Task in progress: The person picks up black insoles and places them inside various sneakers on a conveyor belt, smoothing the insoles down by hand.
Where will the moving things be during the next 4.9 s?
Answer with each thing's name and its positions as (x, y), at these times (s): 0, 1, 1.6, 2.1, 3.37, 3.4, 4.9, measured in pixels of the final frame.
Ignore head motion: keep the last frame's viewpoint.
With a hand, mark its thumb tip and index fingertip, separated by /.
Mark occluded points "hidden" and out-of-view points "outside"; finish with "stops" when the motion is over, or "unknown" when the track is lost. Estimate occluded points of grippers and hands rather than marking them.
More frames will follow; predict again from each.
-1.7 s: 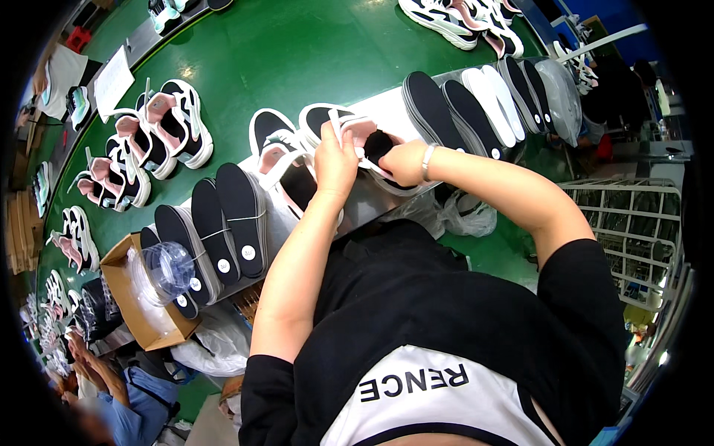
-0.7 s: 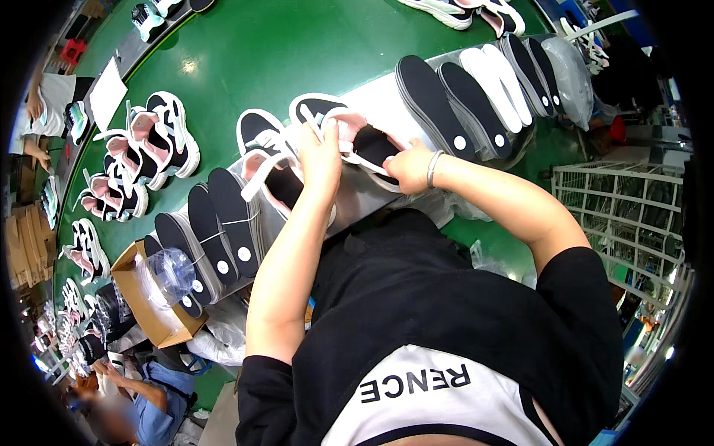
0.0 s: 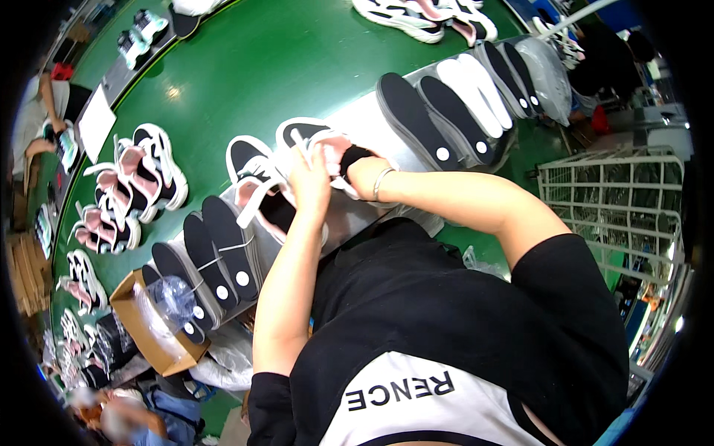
black, white and pink sneaker: (326, 154) (305, 171) (209, 114) stops
black, white and pink sneaker: (262, 187) (246, 164) (171, 138) stops
black, white and pink sneaker: (397, 19) (397, 19) (397, 19) (359, 16) (331, 28) (322, 28) (291, 195)
black, white and pink sneaker: hidden outside outside outside (354, 2) (349, 1) (343, 127)
black insole: (355, 158) (311, 190) (205, 114) stops
black insole: (415, 119) (415, 119) (415, 119) (415, 119) (415, 119) (415, 119) (398, 79)
left hand: (319, 144)/(316, 145) (297, 187)/(264, 164) (309, 178)/(275, 162) (343, 209)/(305, 186) (345, 193)/(311, 167) (345, 192)/(312, 168) (268, 153)/(275, 156)
right hand: (356, 185)/(357, 182) (349, 211)/(347, 198) (427, 35)/(431, 25) (408, 13)/(402, 7) (356, 14)/outside (353, 15)/outside (414, 118)/(424, 113)

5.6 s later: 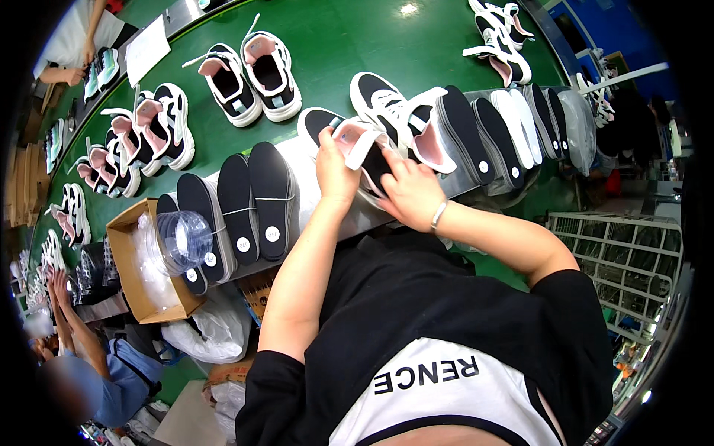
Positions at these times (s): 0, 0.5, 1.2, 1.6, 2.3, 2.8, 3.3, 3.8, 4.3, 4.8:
black, white and pink sneaker: (348, 154) (351, 152) (363, 147) (372, 147) (405, 127) stops
black, white and pink sneaker: (399, 120) (399, 120) (399, 120) (399, 120) (399, 120) (413, 128) (411, 128) (417, 140) stops
black insole: (376, 167) (379, 157) (378, 151) (391, 168) (414, 144) stops
black insole: (499, 140) (499, 140) (499, 140) (499, 140) (499, 140) (497, 127) (494, 126) (522, 168) (463, 152) (440, 139)
left hand: (354, 148)/(329, 128) (363, 163)/(335, 127) (368, 160)/(348, 127) (374, 155)/(353, 126) (335, 143)/(322, 115) (436, 128)/(424, 92) (430, 131)/(430, 109) (425, 104)/(418, 108) (425, 111)/(415, 113) (430, 114)/(422, 114)
right hand: (387, 195)/(393, 180) (374, 183)/(381, 183) (370, 178)/(371, 163) (405, 209)/(412, 198) (451, 145)/(446, 134) (491, 153)/(500, 141) (493, 146)/(502, 136) (508, 155)/(504, 162) (483, 181)/(483, 163) (449, 161)/(449, 161)

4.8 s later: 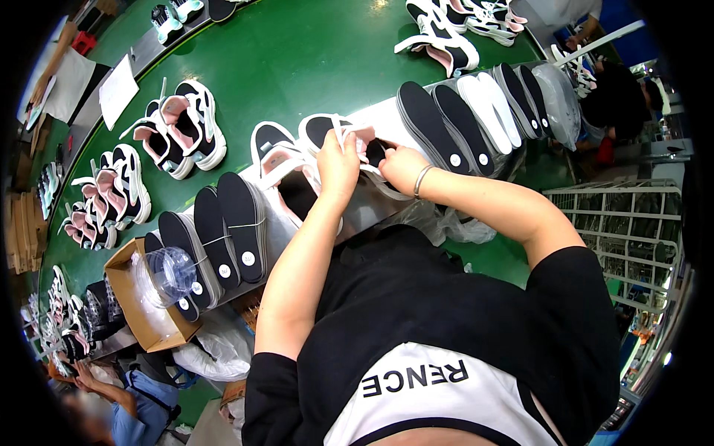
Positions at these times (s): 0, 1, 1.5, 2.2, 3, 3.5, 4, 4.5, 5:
black, white and pink sneaker: (287, 174) (287, 174) (287, 174) (301, 160) (225, 93) stops
black, white and pink sneaker: (355, 154) (360, 151) (364, 159) (360, 157) (271, 82) stops
black, white and pink sneaker: (444, 48) (444, 48) (444, 48) (444, 48) (442, 33) (409, 24) (386, 12) (350, 143) (354, 154)
black, white and pink sneaker: (437, 11) (437, 11) (437, 11) (437, 11) (437, 11) outside outside (377, 113) (386, 117)
black insole: (376, 153) (386, 153) (397, 161) (385, 162) (314, 106) (272, 77) stops
left hand: (351, 133)/(345, 133) (354, 129)/(347, 133) (345, 148)/(338, 148) (336, 170)/(316, 151) (289, 102)/(266, 83) (355, 209)/(317, 184) (358, 203)/(318, 181) (354, 173)/(321, 163) (339, 130)/(335, 138)
right hand: (389, 174)/(391, 173) (410, 186)/(408, 178) (419, 152)/(409, 142) (404, 200)/(398, 194) (422, 70)/(428, 55) (425, 29)/(426, 26) (407, 24)/(410, 30) (376, 176)/(382, 169) (434, 138)/(445, 125)

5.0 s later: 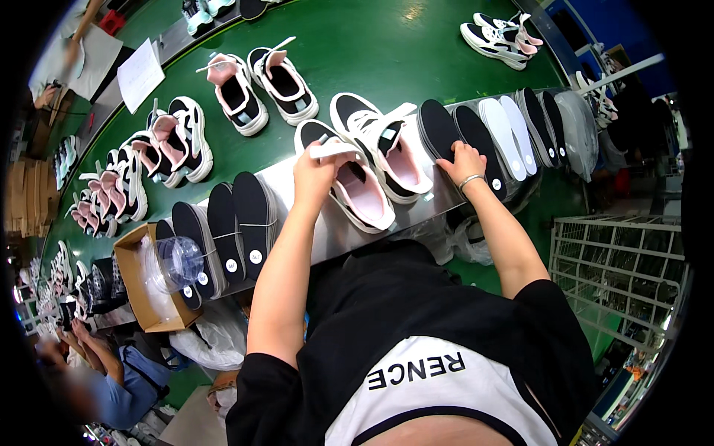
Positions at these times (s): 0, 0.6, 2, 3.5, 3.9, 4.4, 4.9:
black, white and pink sneaker: (346, 178) (353, 185) (342, 175) (351, 172) (359, 173) (335, 161) (335, 161)
black, white and pink sneaker: (382, 145) (382, 145) (382, 145) (382, 145) (382, 145) (382, 145) (401, 143)
black insole: (441, 134) (374, 194) hidden (374, 175) (373, 184) (352, 171) (352, 171)
left hand: (336, 149)/(333, 157) (341, 145)/(342, 159) (367, 181)/(348, 154) (355, 187)/(343, 160) (352, 164)/(348, 148) (300, 150)/(283, 124) (408, 135)/(396, 119)
right hand: (441, 162)/(455, 148) (414, 218)/(413, 213) (372, 196)/(367, 180) (361, 202)/(378, 202) (389, 230)/(392, 219) (469, 143)/(472, 134) (484, 155)/(497, 147)

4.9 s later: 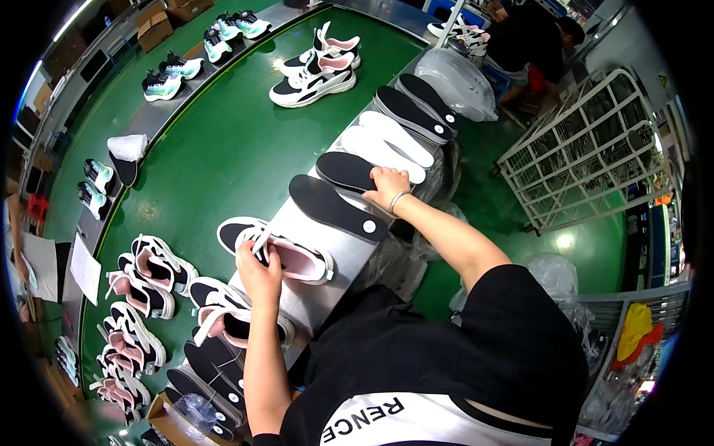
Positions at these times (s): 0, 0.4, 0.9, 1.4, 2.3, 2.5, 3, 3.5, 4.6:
black, white and pink sneaker: (279, 250) (283, 257) (288, 259) (285, 256) (291, 251) (291, 250) (298, 255) (294, 249) (295, 243)
black insole: (355, 174) (357, 251) (313, 261) (303, 250) (306, 245) (311, 247) (307, 264) (315, 244) (316, 235)
left hand: (273, 249)/(255, 242) (256, 241)/(252, 244) (262, 245)/(263, 247) (266, 247)/(266, 247) (269, 242)/(269, 242) (269, 240)/(269, 241) (270, 263)/(273, 262) (271, 243)/(271, 242) (277, 234)/(275, 235)
right hand: (366, 195)/(375, 178) (354, 245)/(361, 252) (347, 271)/(341, 252) (320, 263)/(323, 260) (338, 261)/(335, 255) (352, 263)/(347, 258) (316, 246)/(308, 240) (346, 261)/(343, 257) (330, 252)/(332, 247)

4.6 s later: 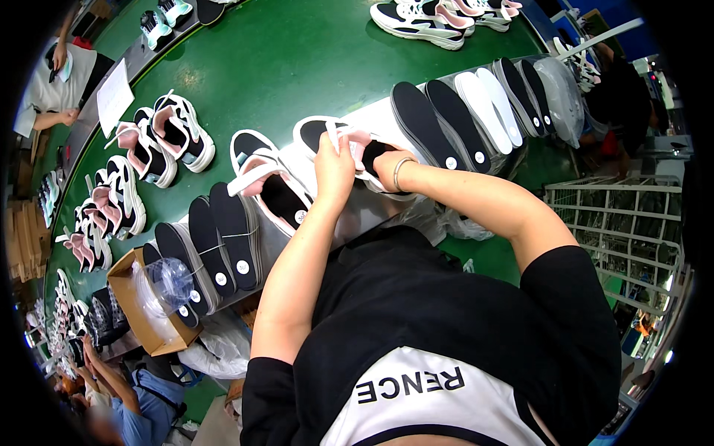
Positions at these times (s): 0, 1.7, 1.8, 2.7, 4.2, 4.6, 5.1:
black, white and pink sneaker: (350, 154) (262, 90) stops
black, white and pink sneaker: (418, 25) (420, 18) (416, 17) (315, 140) (336, 173) (337, 172) (340, 162)
black, white and pink sneaker: hidden (432, 0) outside (369, 118) (391, 125) stops
black insole: (376, 156) (259, 93) stops
black insole: (426, 126) (426, 126) (426, 126) (426, 126) (353, 161) (370, 167) (365, 153)
left hand: (344, 135)/(339, 135) (363, 211)/(334, 185) (364, 210)/(335, 185) (383, 184)/(326, 163) (336, 137)/(327, 143) (353, 154)/(333, 135) (353, 167)/(332, 138)
right hand: (383, 180)/(386, 177) (463, 43)/(441, 9) (461, 41)/(443, 7) (392, 198)/(400, 181) (367, 184)/(369, 176) (396, 191)/(399, 183) (363, 185)/(378, 181)

